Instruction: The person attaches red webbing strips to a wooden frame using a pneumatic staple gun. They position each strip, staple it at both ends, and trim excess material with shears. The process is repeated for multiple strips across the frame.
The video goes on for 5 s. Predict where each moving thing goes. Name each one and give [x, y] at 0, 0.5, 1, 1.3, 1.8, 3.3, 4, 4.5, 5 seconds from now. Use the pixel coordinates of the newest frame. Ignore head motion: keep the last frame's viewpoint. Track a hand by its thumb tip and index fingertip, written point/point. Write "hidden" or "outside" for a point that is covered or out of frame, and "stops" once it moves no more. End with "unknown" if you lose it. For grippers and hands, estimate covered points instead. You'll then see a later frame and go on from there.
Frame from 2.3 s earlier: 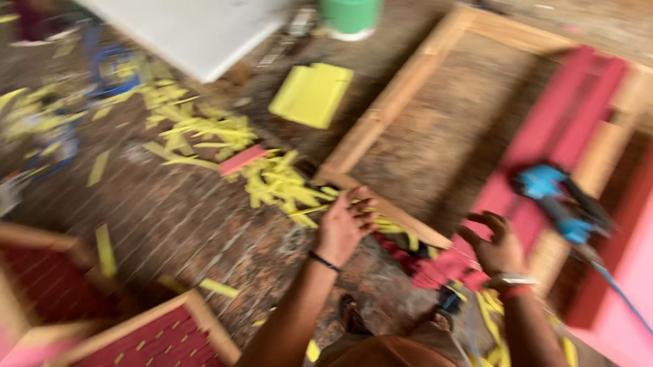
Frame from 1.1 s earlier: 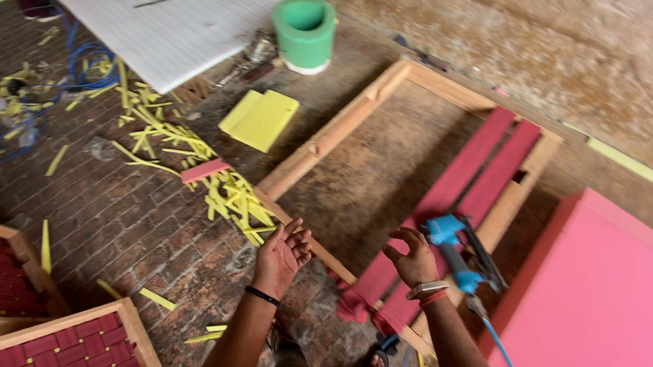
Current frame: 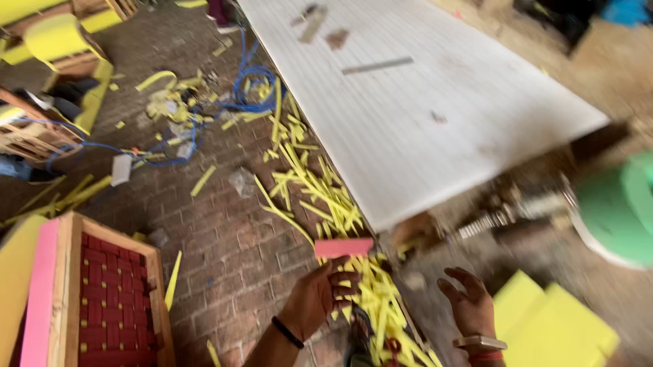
large metal shears: [305, 14] [305, 14] [305, 14] [307, 19] [312, 42] hidden hidden hidden outside
left hand: [328, 260]/[349, 259] [290, 116]/[308, 122] [314, 53]/[313, 55] [319, 40]/[310, 34] [319, 73]/[320, 75] outside outside outside outside
right hand: [444, 283]/[449, 270] [382, 151]/[389, 145] [346, 132]/[367, 122] [346, 157]/[371, 149] [342, 132]/[359, 124] outside unknown

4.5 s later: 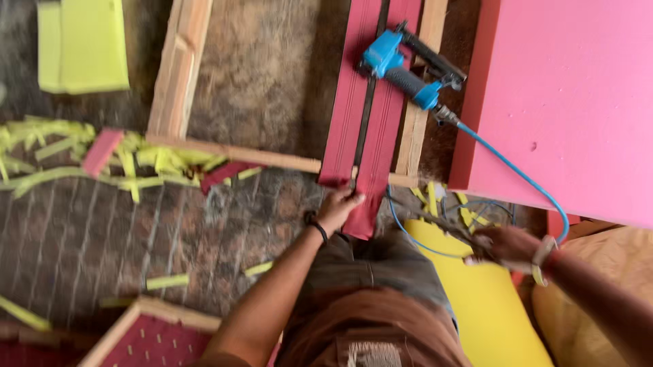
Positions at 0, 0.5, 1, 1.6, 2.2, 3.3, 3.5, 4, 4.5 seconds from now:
large metal shears: [449, 228] [400, 174] [385, 174] [390, 172] [354, 166] [520, 39] [535, 51] stops
red webbing strip: [361, 216] [357, 205] [353, 189] [322, 193] [318, 196] outside [215, 11] [287, 76] [322, 82]
red webbing strip: [225, 173] [225, 173] [225, 173] [225, 173] [225, 173] [220, 94] [235, 106] [249, 100] [250, 54]
left hand: [366, 191]/[363, 194] [352, 179]/[348, 179] [347, 179]/[341, 179] [321, 167]/[317, 171] [318, 171]/[313, 174] outside outside outside outside
right hand: [464, 261]/[471, 246] [428, 197]/[441, 189] [407, 191]/[421, 188] [415, 190]/[425, 192] [373, 183]/[383, 182] [503, 67]/[514, 65] [415, 69]/[418, 62] [304, 85]/[305, 78] [330, 55]/[341, 59]

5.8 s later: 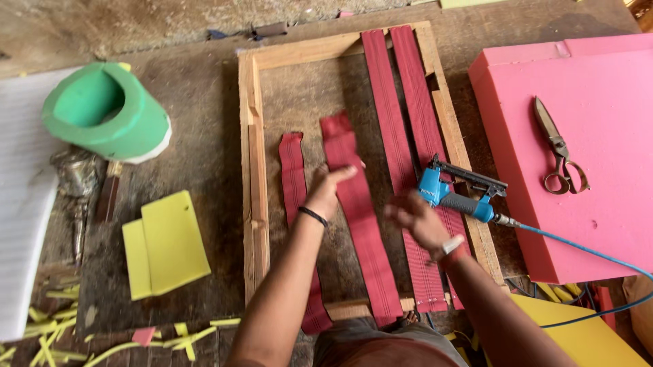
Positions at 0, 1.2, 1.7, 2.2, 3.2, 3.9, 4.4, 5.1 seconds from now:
blue pneumatic staple gun: [457, 193] [457, 193] [457, 193] [432, 152] [362, 18] [352, 20] [356, 20] [373, 36]
red webbing strip: [359, 214] [360, 195] [362, 176] [352, 144] [360, 122] [359, 123] stops
left hand: [353, 167]/[355, 160] [352, 123]/[353, 115] [341, 89]/[340, 91] [340, 47]/[337, 49] [347, 44]/[344, 47] [332, 43]/[335, 42] [297, 90]/[299, 91] [305, 148]/[296, 138]
right hand: [390, 212]/[389, 203] [367, 125]/[366, 112] [409, 175]/[423, 168] [431, 195]/[444, 168] [363, 37]/[368, 42] [351, 40]/[356, 45] [356, 36]/[360, 39] [368, 50]/[374, 52]

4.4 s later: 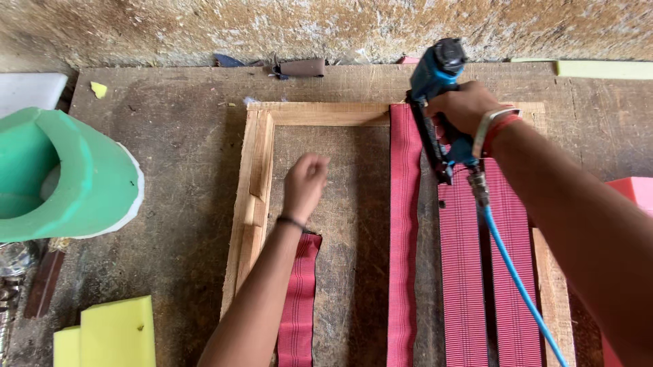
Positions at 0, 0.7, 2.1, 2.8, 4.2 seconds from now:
blue pneumatic staple gun: [441, 105] [459, 127] [479, 170] [477, 144] [395, 103]
red webbing strip: [299, 301] [302, 308] [341, 271] [350, 240] [364, 234]
left hand: [327, 161]/[328, 163] [324, 243]/[313, 223] [363, 131]/[362, 132] [367, 102]/[367, 103] [353, 98]/[358, 95]
right hand: [428, 111]/[433, 116] [442, 133]/[448, 133] [374, 143]/[379, 132] [459, 168]/[474, 147] [386, 115]/[393, 124]

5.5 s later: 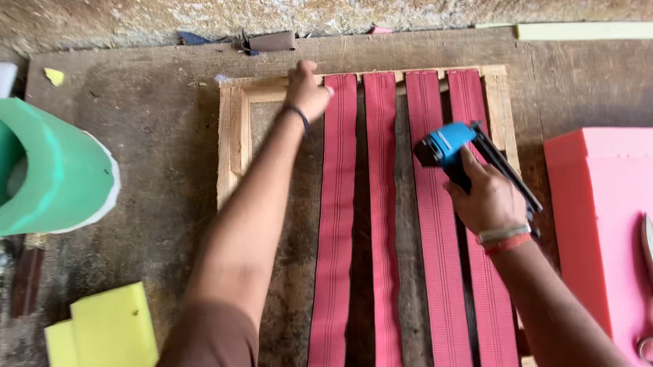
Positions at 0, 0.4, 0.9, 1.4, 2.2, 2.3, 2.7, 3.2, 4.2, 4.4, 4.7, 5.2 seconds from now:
blue pneumatic staple gun: [469, 161] [503, 281] outside stops
red webbing strip: [382, 219] [382, 219] [416, 357] outside outside outside outside outside outside outside outside [395, 361]
left hand: [321, 83]/[313, 67] [392, 256]/[360, 226] [410, 304]/[426, 304] [438, 357]/outside outside outside outside outside outside outside outside outside
right hand: [444, 190]/[462, 149] [465, 295]/[472, 264] outside outside outside/[432, 365] outside/[431, 363] outside/[432, 361] outside outside outside outside outside

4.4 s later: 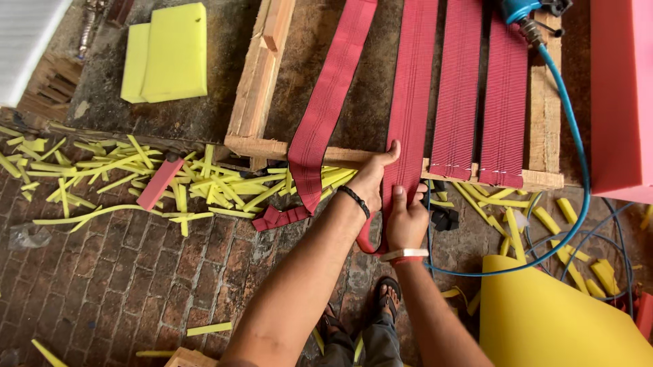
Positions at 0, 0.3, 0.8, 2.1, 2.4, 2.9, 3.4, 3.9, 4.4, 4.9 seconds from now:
blue pneumatic staple gun: [525, 12] [525, 12] [525, 12] [525, 12] [525, 12] [525, 12] [525, 12] [525, 12] outside [495, 86]
red webbing strip: [410, 92] [411, 85] [407, 69] [397, 50] [388, 44] [389, 39] [397, 47] [405, 74] [404, 96] [403, 66]
left hand: [399, 139]/[414, 161] [411, 157]/[417, 171] [407, 158]/[407, 176] [396, 175]/[397, 172] [394, 169]/[392, 181] [395, 170]/[392, 185] [393, 177]/[394, 180] [404, 200]/[399, 213] [405, 205]/[401, 219] [403, 193]/[399, 205]
right hand: [400, 183]/[393, 194] [395, 188]/[389, 197] [421, 182]/[429, 124] [402, 169]/[407, 111] [389, 167]/[398, 108] [391, 169]/[399, 110] [396, 172]/[404, 113] [456, 93]/[477, 58] [466, 67]/[509, 2] [458, 186]/[473, 168]

